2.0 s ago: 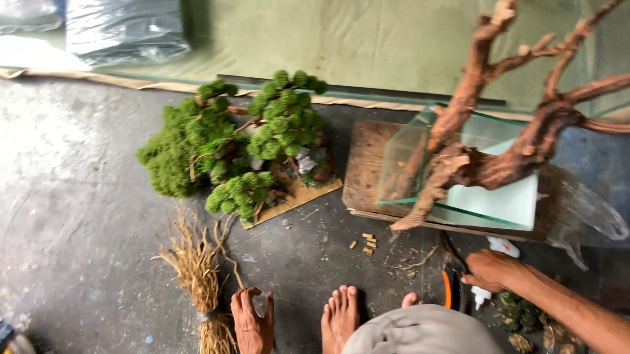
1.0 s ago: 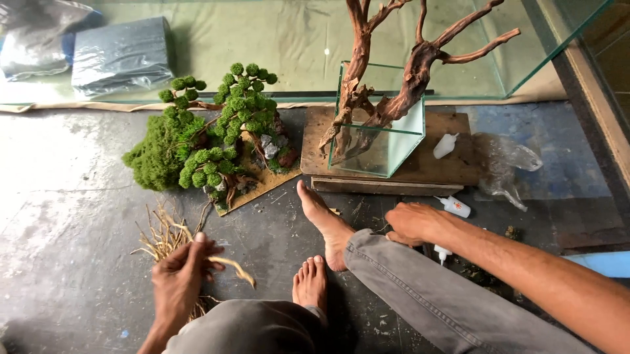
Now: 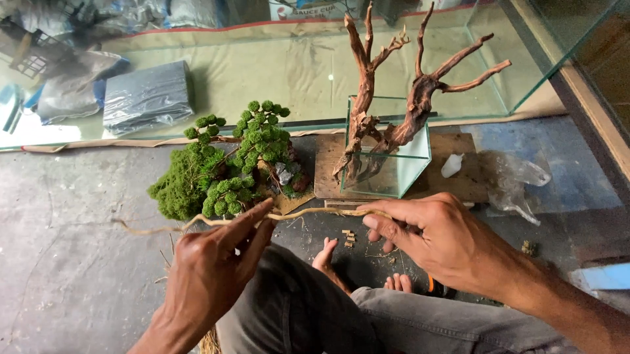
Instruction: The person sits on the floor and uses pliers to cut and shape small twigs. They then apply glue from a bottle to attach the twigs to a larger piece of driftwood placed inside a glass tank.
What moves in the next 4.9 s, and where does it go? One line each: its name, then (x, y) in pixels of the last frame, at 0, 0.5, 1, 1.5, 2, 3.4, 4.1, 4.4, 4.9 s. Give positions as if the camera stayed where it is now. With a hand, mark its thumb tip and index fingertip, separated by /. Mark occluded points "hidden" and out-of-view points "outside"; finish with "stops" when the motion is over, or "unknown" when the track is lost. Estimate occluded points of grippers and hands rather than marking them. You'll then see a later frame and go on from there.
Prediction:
long wavy pale twig: (256, 217) (349, 273) (370, 266) (365, 260) (357, 252) (367, 257) (375, 282) (370, 280) (362, 262)
orange and black pruning shears: (436, 285) (428, 256) (425, 246) (425, 247) (430, 253) (350, 285) (349, 296) (347, 297) (401, 313)
left hand: (269, 228)/(274, 200) (342, 289)/(350, 304) (358, 275)/(373, 288) (357, 266)/(373, 278) (349, 258)/(362, 267) (368, 292)/(348, 303) (362, 315)/(333, 334) (351, 314)/(325, 329) (353, 271)/(362, 283)
right hand: (373, 224)/(357, 213) (396, 241)/(405, 268) (416, 275)/(438, 249) (416, 272)/(444, 248) (431, 271)/(449, 281) (358, 318)/(358, 307) (356, 332)/(357, 316) (363, 327)/(365, 311) (405, 312)/(381, 324)

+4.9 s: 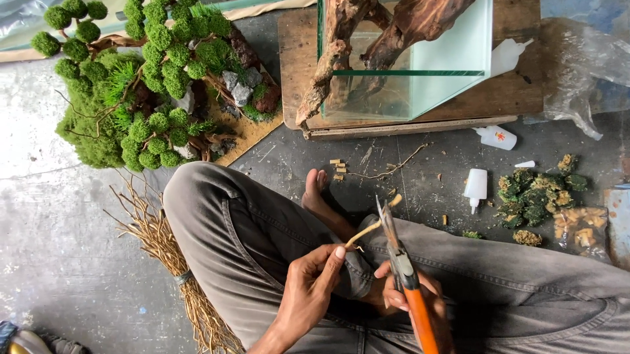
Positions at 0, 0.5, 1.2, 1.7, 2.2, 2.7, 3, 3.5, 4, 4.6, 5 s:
long wavy pale twig: (354, 239) (341, 212) (355, 212) (358, 216) (358, 221) (359, 222) (367, 224) (363, 231) stops
orange and black pruning shears: (402, 265) (407, 271) (381, 257) (377, 260) (377, 263) (378, 260) (387, 268) (392, 266) (384, 253) stops
left hand: (342, 251)/(356, 260) (331, 226)/(346, 236) (345, 225)/(348, 245) (348, 228)/(352, 245) (348, 231)/(353, 250) (349, 229)/(355, 248) (359, 234)/(361, 251) (375, 237)/(366, 226) (393, 250)/(376, 262) (390, 253)/(375, 266) (393, 251)/(383, 266)
right hand: (407, 266)/(378, 276) (425, 309)/(372, 264) (383, 297)/(366, 243) (372, 289)/(355, 251) (374, 294)/(371, 287) (375, 287)/(360, 279) (380, 301)/(376, 291) (385, 282)/(381, 279) (382, 273)/(370, 256) (380, 276)/(372, 270) (381, 277)/(377, 276)

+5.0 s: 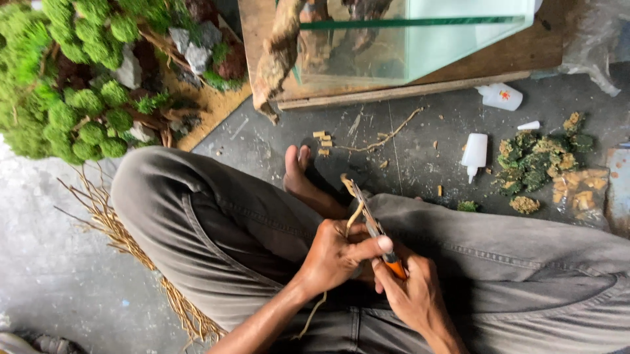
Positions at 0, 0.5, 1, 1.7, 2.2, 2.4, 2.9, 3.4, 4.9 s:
long wavy pale twig: (351, 220) (359, 218) (337, 252) (317, 256) (316, 261) (313, 259) (321, 263) (327, 268) (314, 170)
orange and black pruning shears: (380, 238) (388, 237) (380, 233) (371, 240) (380, 240) (379, 238) (385, 238) (391, 246) (401, 246)
left hand: (392, 243)/(381, 258) (369, 221)/(382, 229) (352, 211)/(391, 225) (355, 220)/(365, 257) (366, 244)/(361, 285) (364, 239)/(355, 283) (378, 244)/(360, 280) (364, 251)/(374, 250) (346, 188)/(349, 189)
right hand: (377, 261)/(372, 260) (382, 262)/(401, 275) (372, 256)/(391, 263) (363, 266)/(366, 269) (371, 269)/(385, 293) (370, 266)/(385, 289) (383, 267)/(375, 270) (384, 273)/(376, 287) (411, 266)/(422, 310)

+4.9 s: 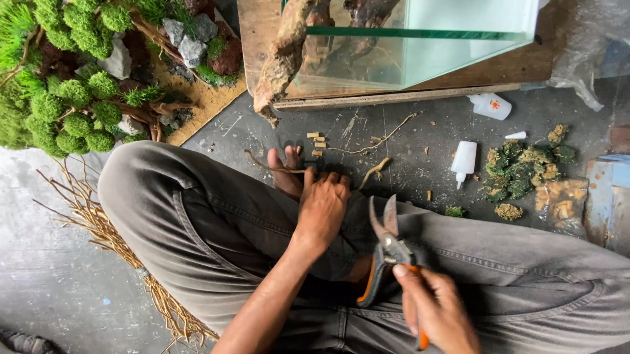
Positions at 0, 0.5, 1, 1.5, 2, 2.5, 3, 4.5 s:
long wavy pale twig: (307, 172) (218, 216) (320, 245) (329, 255) (327, 241) (328, 236) (331, 219) hidden
orange and black pruning shears: (392, 250) (415, 193) (371, 155) (370, 148) (365, 145) stops
short pale twig piece: hidden hidden hidden hidden hidden hidden (355, 221) (520, 252)
left hand: (339, 191)/(341, 192) (313, 249)/(301, 252) (313, 251)/(314, 245) (323, 260)/(328, 257) (319, 246)/(325, 252) (330, 250)/(343, 244) (341, 229)/(316, 256) (171, 250)/(176, 247)
right hand: (400, 270)/(410, 313) (427, 214)/(468, 241) (367, 174)/(381, 192) (360, 172)/(380, 167) (362, 251)/(375, 217) (366, 239)/(360, 226) (362, 238)/(362, 228) (549, 241)/(515, 237)

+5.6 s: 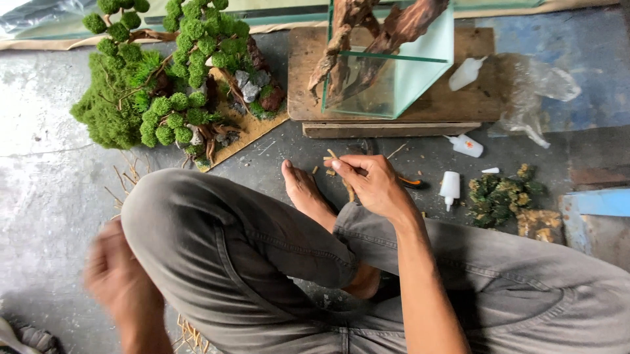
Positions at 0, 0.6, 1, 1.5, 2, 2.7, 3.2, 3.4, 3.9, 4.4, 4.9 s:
short pale twig piece: (343, 172) (225, 196) (223, 218) (261, 166) (274, 165) (336, 182) (334, 185) (330, 183) (338, 185) (342, 186) (351, 179)
tiny tan stub: hidden hidden hidden hidden hidden (350, 180) (349, 182) (349, 177) (353, 182) (358, 178) (363, 173)
left hand: (112, 225)/(133, 229) (246, 223)/(258, 237) (235, 228)/(240, 216) (273, 172)/(274, 178) (287, 173)/(288, 175) (344, 182)/(349, 189) (344, 184)/(347, 187) (341, 182)/(344, 180) (348, 184)/(351, 184) (354, 186)/(355, 184) (355, 182)/(357, 176)
right hand: (333, 162)/(324, 165) (220, 197)/(208, 198) (320, 158)/(324, 154) (331, 175)/(328, 168) (330, 172)/(327, 163) (353, 186)/(355, 175) (355, 188)/(356, 177) (360, 180)/(357, 180) (359, 186)/(358, 186) (360, 192)/(361, 192) (368, 176)/(365, 178)

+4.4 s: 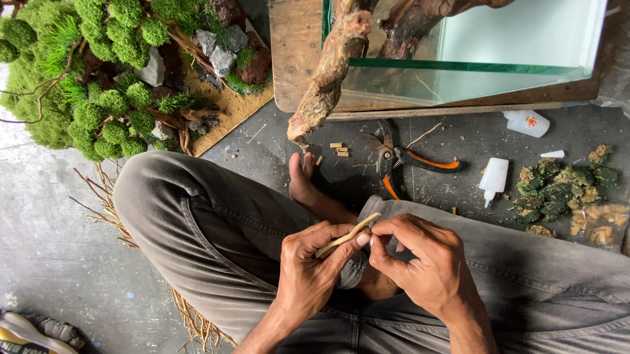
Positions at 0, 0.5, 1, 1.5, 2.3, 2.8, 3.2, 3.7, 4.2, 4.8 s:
short pale twig piece: (348, 235) (361, 222) (365, 207) (366, 197) (365, 189) (361, 185) (354, 183) (337, 178) (355, 210) (376, 224)
tiny tan stub: (371, 225) (379, 218) (386, 211) (388, 196) (391, 189) (386, 184) (382, 181) (414, 174) hidden hidden
left hand: (365, 239)/(367, 229) (366, 227)/(370, 217) (373, 214)/(378, 206) (382, 202)/(384, 199) (374, 193)/(381, 191) (375, 186)/(378, 187) (366, 185)/(368, 183) (353, 173)/(351, 169) (372, 213)/(345, 243) (359, 236)/(391, 242)
right hand: (374, 237)/(375, 240) (386, 216)/(381, 225) (389, 217)/(390, 215) (393, 200)/(393, 200) (397, 190)/(400, 186) (391, 195)/(392, 187) (387, 187)/(388, 185) (417, 180)/(416, 177) (391, 207)/(384, 207) (394, 215)/(391, 213)

